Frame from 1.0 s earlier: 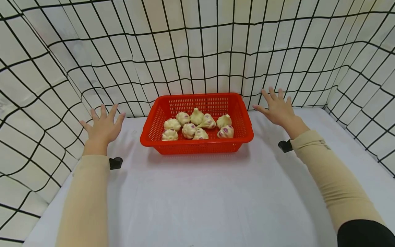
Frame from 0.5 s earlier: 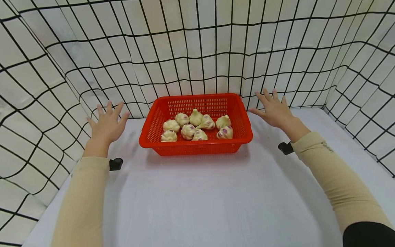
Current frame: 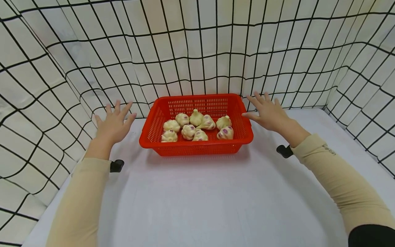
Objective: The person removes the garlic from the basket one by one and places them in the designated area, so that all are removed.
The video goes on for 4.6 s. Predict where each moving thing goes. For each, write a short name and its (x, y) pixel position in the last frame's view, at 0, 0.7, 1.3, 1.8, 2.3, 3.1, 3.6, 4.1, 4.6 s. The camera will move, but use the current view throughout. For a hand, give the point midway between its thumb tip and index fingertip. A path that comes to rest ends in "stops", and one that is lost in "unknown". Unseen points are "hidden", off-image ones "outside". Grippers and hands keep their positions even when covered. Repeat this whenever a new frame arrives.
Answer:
garlic bulb with purple streaks: (225, 134) (225, 134) (225, 134) (225, 134) (225, 134) (226, 134) (227, 134) (227, 128) (227, 125)
left hand: (128, 107) (137, 115) unknown
right hand: (237, 106) (224, 113) (216, 125) (213, 133) (212, 136) (211, 142) (215, 139) (215, 131) (216, 128)

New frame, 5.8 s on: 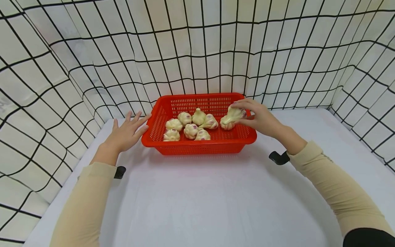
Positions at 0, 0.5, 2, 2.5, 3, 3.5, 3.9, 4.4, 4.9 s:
garlic bulb with purple streaks: (236, 113) (247, 108) (286, 109) (294, 111) (298, 113) (299, 113) (298, 114) (294, 115) (293, 114)
right hand: (226, 115) (240, 107) (277, 110) (283, 109) (288, 110) stops

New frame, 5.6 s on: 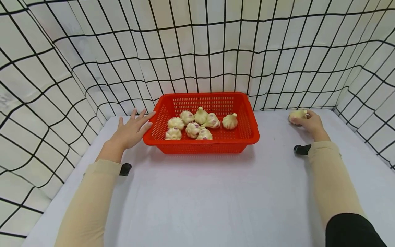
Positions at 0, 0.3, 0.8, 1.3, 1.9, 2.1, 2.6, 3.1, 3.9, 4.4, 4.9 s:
right hand: (291, 114) (291, 114) (294, 116) (302, 112) (297, 102) (291, 100) (270, 98) (252, 102) (231, 109) (227, 114) (224, 118)

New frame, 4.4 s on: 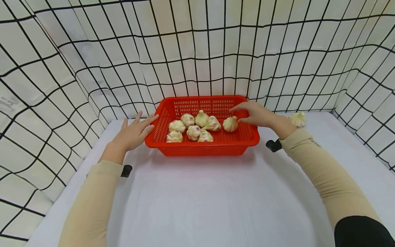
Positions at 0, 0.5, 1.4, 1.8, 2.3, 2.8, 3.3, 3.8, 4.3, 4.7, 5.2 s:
right hand: (227, 117) (224, 121) (221, 125) (220, 127) (221, 128) (221, 129) (221, 128) (220, 125) (219, 122) (221, 120) (222, 118)

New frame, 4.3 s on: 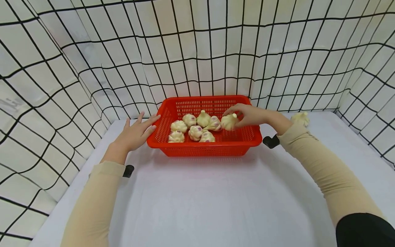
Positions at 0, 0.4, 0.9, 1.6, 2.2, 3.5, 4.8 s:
pale garlic bulb: (230, 122) (233, 120) (234, 118) (240, 112) (250, 112) (277, 110) (310, 112)
right hand: (221, 122) (223, 120) (224, 118) (233, 112) (243, 111) (270, 109) (303, 109)

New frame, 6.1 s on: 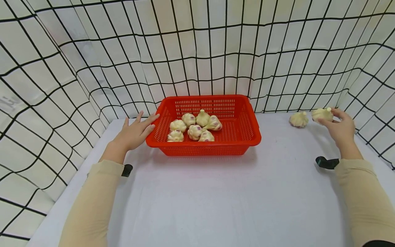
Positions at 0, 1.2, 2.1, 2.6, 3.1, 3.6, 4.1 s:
right hand: (316, 112) (316, 118) (314, 118) (315, 119) (320, 114) (318, 105) (308, 102)

